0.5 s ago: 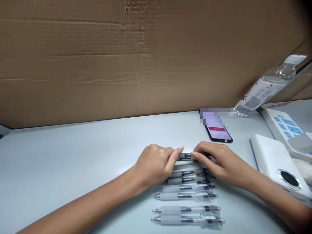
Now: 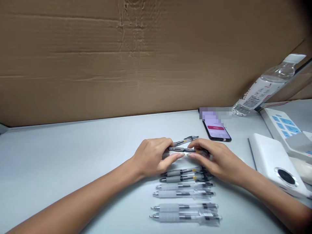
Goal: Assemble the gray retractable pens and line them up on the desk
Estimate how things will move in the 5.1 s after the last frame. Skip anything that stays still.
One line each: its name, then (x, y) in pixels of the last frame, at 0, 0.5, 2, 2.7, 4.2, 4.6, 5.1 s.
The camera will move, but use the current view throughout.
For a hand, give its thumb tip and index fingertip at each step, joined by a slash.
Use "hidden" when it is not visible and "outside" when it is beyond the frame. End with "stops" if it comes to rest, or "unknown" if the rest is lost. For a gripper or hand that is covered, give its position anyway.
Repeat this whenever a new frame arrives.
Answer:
clear pen barrel with black clip: (195, 151) (196, 152) (221, 150) (220, 149) (196, 148) (200, 151) (201, 154)
gray pen grip section: (167, 151) (174, 152) (166, 151) (166, 151) (171, 154) (166, 148) (168, 150)
small metal pen spring: hidden hidden (196, 150) (196, 150) (187, 150) hidden hidden
left hand: (180, 155)/(171, 153) (175, 151)/(165, 161) (169, 151)/(166, 149) (169, 151)/(168, 146) (182, 155)/(184, 152) (177, 145)/(177, 148) (182, 156)/(191, 146)
right hand: (191, 155)/(191, 153) (194, 156)/(184, 149) (216, 156)/(209, 153) (211, 155)/(207, 154) (194, 150)/(194, 154) (190, 160)/(190, 153) (189, 157)/(189, 154)

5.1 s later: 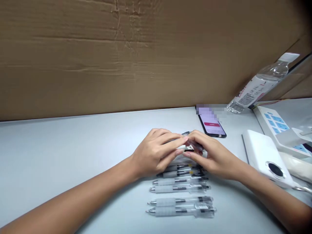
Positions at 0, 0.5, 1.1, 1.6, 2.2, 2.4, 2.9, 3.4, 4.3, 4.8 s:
clear pen barrel with black clip: (198, 150) (198, 143) (202, 143) (201, 141) (199, 138) (214, 129) (203, 142) (209, 142) (209, 143) (203, 147)
black ink refill: (188, 150) (188, 150) (185, 150) (181, 150) (183, 150) (184, 151) (185, 153) (186, 147) (186, 143) (188, 147)
left hand: (180, 151)/(189, 141) (174, 149)/(178, 145) (173, 147)/(172, 148) (181, 153)/(177, 150) (176, 145)/(173, 145) (173, 148)/(174, 148) (173, 152)/(171, 152) (172, 146)/(170, 151) (169, 144)/(168, 150) (172, 147)/(171, 150)
right hand: (186, 152)/(186, 150) (189, 146)/(190, 146) (194, 145)/(185, 141) (189, 155)/(178, 153) (194, 143)/(193, 144) (206, 136)/(205, 132) (194, 146)/(193, 144) (212, 150)/(206, 149) (211, 149)/(202, 148) (207, 152)/(195, 150)

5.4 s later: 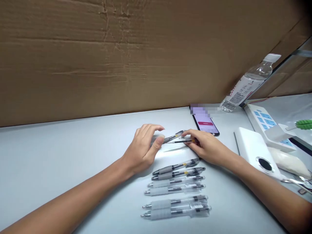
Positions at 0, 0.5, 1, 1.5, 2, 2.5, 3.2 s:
clear pen barrel with black clip: (193, 140) (193, 142) (191, 147) (192, 143) (192, 143) (192, 145) (198, 142)
gray pen grip section: (157, 139) (157, 148) (160, 153) (153, 142) (156, 144) (161, 147) (158, 148)
left hand: (162, 137)/(165, 132) (159, 131)/(164, 135) (170, 149)/(172, 152) (161, 137)/(164, 144) (163, 141)/(164, 146) (167, 147)/(165, 150) (162, 150)/(157, 151)
right hand: (188, 142)/(182, 138) (184, 142)/(187, 148) (179, 146)/(185, 153) (183, 143)/(181, 148) (184, 144)/(181, 147) (183, 147)/(180, 149) (189, 145)/(187, 147)

